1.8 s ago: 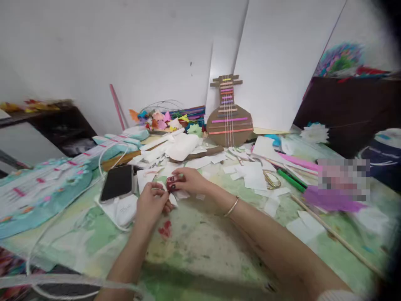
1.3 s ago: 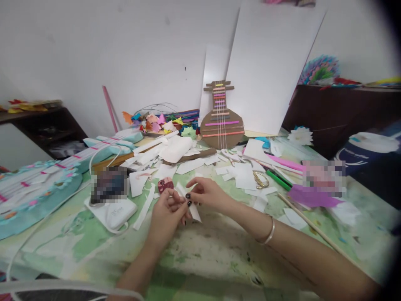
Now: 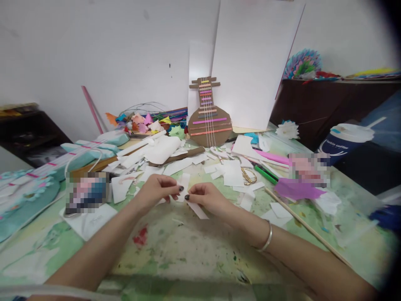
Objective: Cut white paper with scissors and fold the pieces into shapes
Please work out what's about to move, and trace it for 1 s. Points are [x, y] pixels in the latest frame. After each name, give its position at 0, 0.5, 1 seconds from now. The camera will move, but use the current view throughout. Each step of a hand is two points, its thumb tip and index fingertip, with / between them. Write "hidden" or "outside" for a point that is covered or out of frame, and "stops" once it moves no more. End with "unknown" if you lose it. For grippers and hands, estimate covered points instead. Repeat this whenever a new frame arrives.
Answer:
folded white paper strip: [193, 206] [157, 183] [159, 182]
left hand: [183, 188]/[180, 192] [149, 175]/[149, 175] [151, 174]/[150, 173]
right hand: [185, 197]/[189, 199] [167, 192]/[165, 191] [169, 190]/[169, 191]

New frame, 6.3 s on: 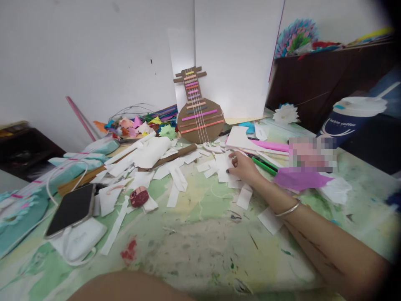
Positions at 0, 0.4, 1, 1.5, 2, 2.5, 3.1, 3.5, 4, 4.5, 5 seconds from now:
white paper sheet: [225, 167] [218, 178] [202, 196] [196, 190] [186, 183] [187, 184] [189, 187] stops
gold-handled scissors: hidden hidden [237, 168] [238, 162] [231, 175] [224, 187] stops
right hand: [230, 170]/[230, 158] [227, 173]/[219, 155] [240, 166]/[239, 164] [246, 171]/[241, 153] [222, 179]/[220, 172] [215, 195]/[216, 190] [215, 198]/[217, 191] stops

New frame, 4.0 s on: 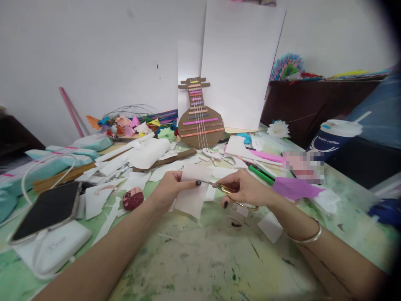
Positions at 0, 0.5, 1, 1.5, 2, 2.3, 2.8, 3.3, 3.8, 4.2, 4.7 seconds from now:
white paper sheet: [192, 192] [192, 192] [192, 192] [192, 193] [193, 195] [193, 195] [195, 196] [196, 197] [196, 198] stops
left hand: [201, 183]/[201, 179] [201, 183]/[201, 178] [201, 182]/[201, 179] [201, 183]/[201, 179] [202, 185]/[201, 183] [201, 184]/[200, 183] [202, 185]/[201, 186] [203, 186]/[202, 186] [203, 186]/[202, 187] [204, 190]/[203, 189] [205, 191]/[205, 190]
right hand: [219, 203]/[216, 195] [220, 203]/[216, 195] [221, 203]/[218, 197] [221, 203]/[217, 194] [219, 204]/[214, 193] [220, 203]/[217, 195] [218, 203]/[218, 197] [218, 204]/[218, 198] [218, 205]/[217, 198] [217, 206]/[223, 203] [217, 206]/[223, 204]

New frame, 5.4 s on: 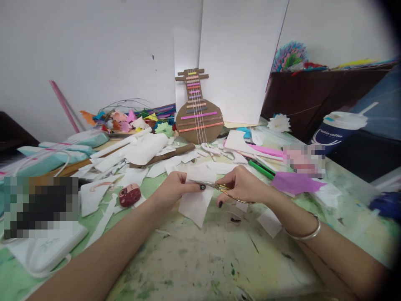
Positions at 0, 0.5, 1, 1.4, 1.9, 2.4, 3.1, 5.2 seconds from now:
white paper sheet: [196, 199] [196, 199] [196, 197] [195, 193] [196, 194] [197, 196] [196, 188] [206, 187]
gold-handled scissors: [222, 189] [222, 189] [225, 187] [225, 185] [224, 185] [225, 187] [231, 161] hidden
left hand: [204, 189]/[204, 187] [205, 189]/[205, 187] [204, 183]/[205, 184] [199, 175]/[197, 177] [199, 175]/[200, 177] [202, 177]/[203, 178] [196, 171]/[195, 173] [197, 177]/[198, 174]
right hand: [216, 202]/[224, 200] [216, 203]/[216, 199] [216, 201]/[216, 195] [216, 195]/[215, 191] [215, 195]/[217, 195] [212, 196]/[220, 198] [230, 169]/[230, 165] [225, 177]/[208, 162]

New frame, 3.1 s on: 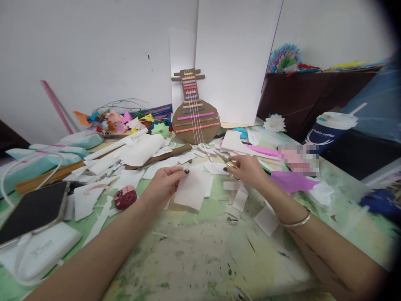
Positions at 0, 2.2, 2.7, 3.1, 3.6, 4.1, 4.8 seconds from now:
white paper sheet: [192, 189] [203, 188] [192, 173] [165, 173] [199, 193] [199, 190] [203, 190]
gold-handled scissors: [227, 161] hidden [239, 168] stops
small white paper offcut: hidden [183, 192] [189, 194] [194, 198] hidden hidden hidden
left hand: [192, 172]/[191, 174] [193, 178]/[195, 175] [180, 164]/[180, 161] [175, 163]/[178, 159] [193, 181]/[189, 179] [199, 198]/[198, 183] [196, 199]/[204, 205]
right hand: [227, 169]/[226, 166] [222, 178]/[204, 163] [188, 183]/[188, 187] [205, 198]/[196, 199] [225, 183]/[202, 173] [212, 192]/[206, 196] [215, 197]/[209, 201]

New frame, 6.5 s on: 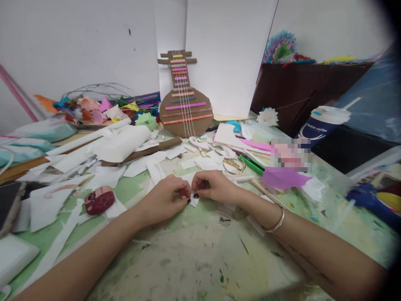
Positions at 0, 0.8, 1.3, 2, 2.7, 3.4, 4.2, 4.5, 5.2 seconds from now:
left hand: [184, 198]/[190, 200] [180, 217]/[199, 208] [182, 221]/[197, 209] [198, 244]/[201, 211] [186, 197]/[191, 191] [187, 197]/[190, 201] [184, 202]/[189, 208] [182, 200]/[188, 206] [186, 196]/[189, 194]
right hand: [199, 194]/[195, 193] [200, 193]/[194, 192] [200, 193]/[194, 192] [200, 195]/[195, 195] [200, 199]/[195, 198] [198, 202]/[195, 199] [198, 201]/[196, 201] [198, 204]/[195, 203] [197, 205]/[195, 197]

